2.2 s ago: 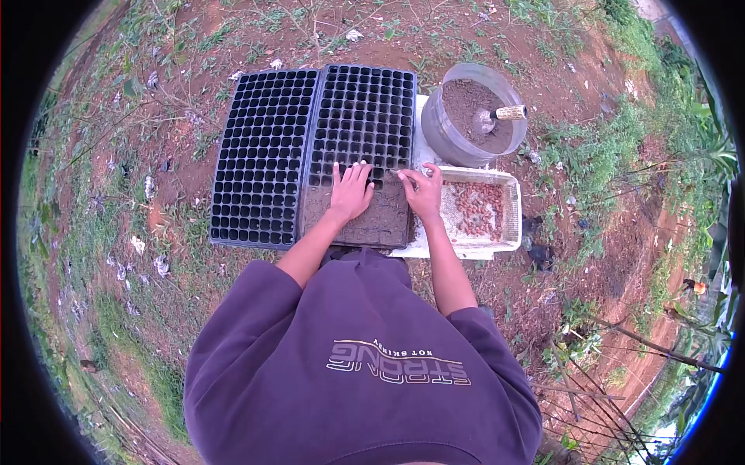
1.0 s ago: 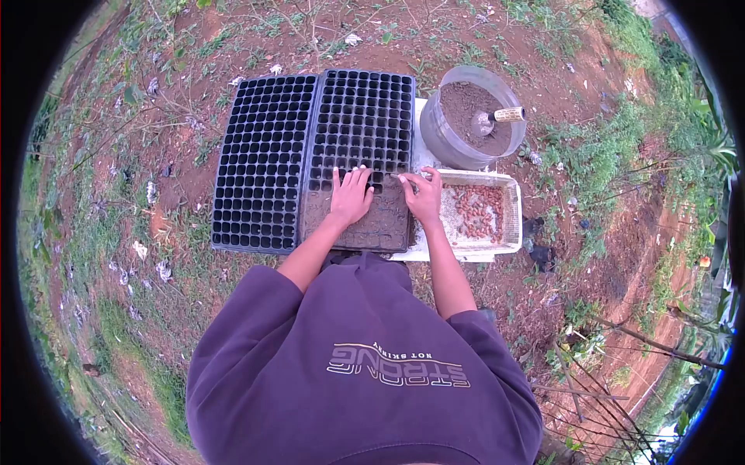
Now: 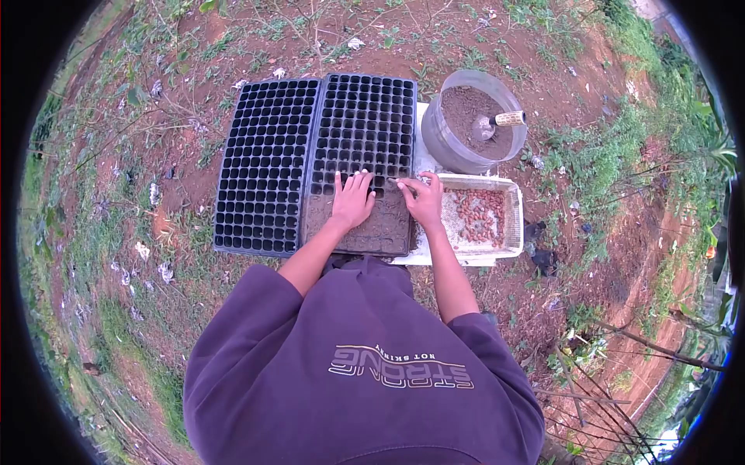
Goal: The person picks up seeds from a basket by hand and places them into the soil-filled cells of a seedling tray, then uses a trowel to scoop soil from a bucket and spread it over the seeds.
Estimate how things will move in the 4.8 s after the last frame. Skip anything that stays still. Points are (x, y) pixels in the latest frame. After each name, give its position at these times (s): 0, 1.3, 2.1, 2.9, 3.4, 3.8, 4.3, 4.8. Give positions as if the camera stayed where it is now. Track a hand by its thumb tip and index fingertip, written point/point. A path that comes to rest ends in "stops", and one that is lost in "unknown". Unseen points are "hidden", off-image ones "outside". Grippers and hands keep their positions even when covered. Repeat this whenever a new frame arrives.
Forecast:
thin dark stick: (395, 180) (397, 180) (437, 180) hidden hidden hidden hidden hidden
left hand: (372, 194)/(369, 173) (372, 185)/(370, 175) (395, 188)/(389, 175) (447, 225)/(445, 205) (454, 223)/(447, 208) (451, 225)/(445, 214) (452, 227)/(445, 216) (449, 219)/(450, 203)
right hand: (400, 186)/(403, 182) (403, 185)/(404, 181) (441, 189)/(442, 185) (493, 231)/(494, 221) (489, 232)/(487, 222) (483, 230)/(482, 217) (480, 228)/(481, 216) (477, 218)/(481, 214)

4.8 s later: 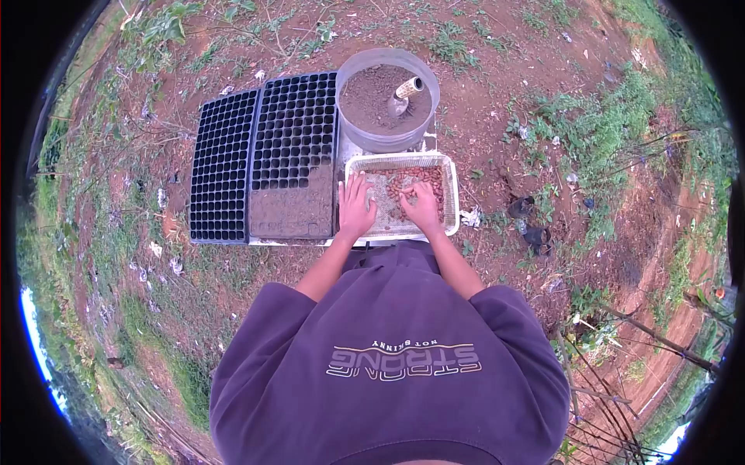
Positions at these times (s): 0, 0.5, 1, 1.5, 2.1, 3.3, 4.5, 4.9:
small reddish seed: (403, 192) (357, 181) (316, 176) (310, 169) hidden hidden hidden hidden
left hand: (370, 200)/(369, 184) (306, 196)/(302, 182) (290, 192)/(286, 175) (292, 183)/(289, 166) (295, 183)/(292, 166) (296, 182)/(292, 165) (344, 197)/(349, 177) (344, 198)/(348, 177)
right hand: (401, 196)/(404, 192) (358, 186)/(357, 178) (318, 180)/(317, 174) (320, 178)/(317, 168) (321, 182)/(315, 168) (323, 185)/(318, 170) (362, 207)/(368, 203) (362, 207)/(367, 205)

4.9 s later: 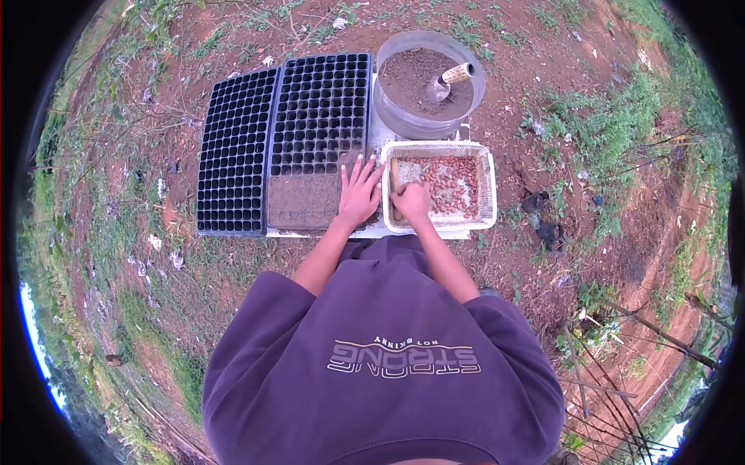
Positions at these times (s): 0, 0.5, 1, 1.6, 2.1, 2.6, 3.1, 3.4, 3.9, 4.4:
thin dark stick: hidden (401, 177) (403, 174) (344, 167) (343, 158) (340, 156) (352, 157) stops
left hand: (377, 186)/(383, 163) (376, 186)/(380, 163) (369, 185)/(373, 162) (319, 173)/(316, 157) (317, 167)/(318, 149) stops
right hand: (394, 196)/(398, 195) (399, 189)/(406, 184) (401, 184)/(408, 178) (355, 167)/(354, 164) (358, 159)/(354, 157) (355, 158)/(351, 156) (368, 155)/(363, 151) stops

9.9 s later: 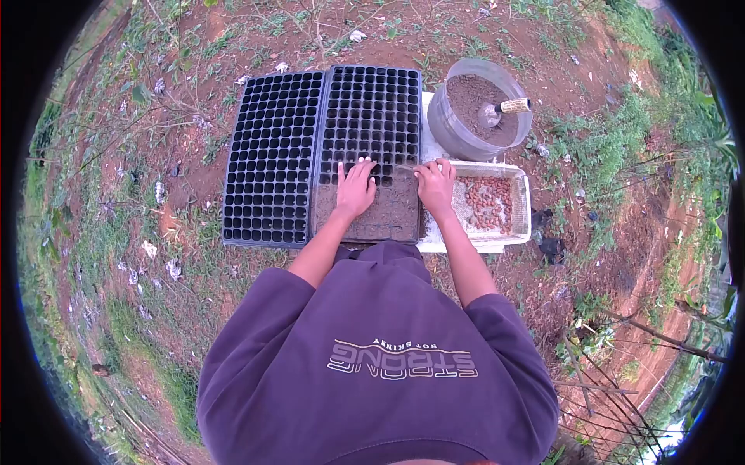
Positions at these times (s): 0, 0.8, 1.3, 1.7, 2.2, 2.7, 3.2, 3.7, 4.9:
metal trowel with pale handle: (499, 109) (499, 109) (499, 109) (499, 109) (506, 114) (503, 117) (504, 127) (511, 127) (510, 122)
thin dark stick: (406, 169) (456, 195) (452, 194) (449, 204) stops
left hand: (371, 180)/(373, 163) (397, 190)/(399, 174) (436, 191)/(435, 171) (452, 122)/(449, 101) (457, 94)/(445, 67) (458, 95)/(445, 67) (457, 95)/(446, 67) (464, 100)/(447, 73) (468, 106)/(452, 79)
right hand: (418, 174)/(417, 170) (460, 191)/(464, 184) (463, 200)/(465, 195) (512, 141)/(516, 132) (510, 114)/(516, 107) (509, 114)/(515, 110) (510, 120)/(516, 116) (518, 127)/(521, 120) (517, 122)/(519, 112)

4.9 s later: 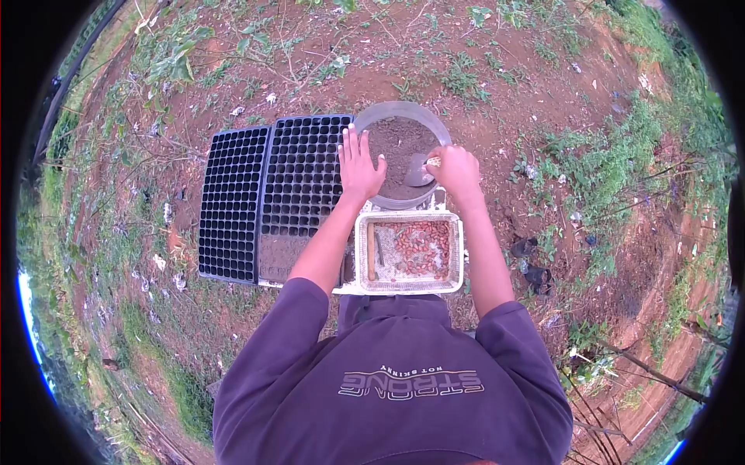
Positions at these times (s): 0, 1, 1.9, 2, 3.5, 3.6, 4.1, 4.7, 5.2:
metal trowel with pale handle: (424, 169) (425, 171) (399, 189) (387, 194) (324, 237) (325, 237) (325, 244) (329, 236) (360, 216)
left hand: (379, 156)/(362, 130) (378, 157)/(363, 133) (321, 202)/(308, 185) (314, 212)/(300, 195) (304, 240)/(300, 221) (304, 240)/(300, 221) unknown
right hand: (426, 170)/(432, 157) (432, 180)/(439, 169) (417, 203)/(425, 189) (407, 211)/(415, 195) (330, 245)/(336, 233) (331, 245)/(336, 234) (340, 255)/(341, 244) (341, 251)/(346, 240) (375, 241)/(385, 231)

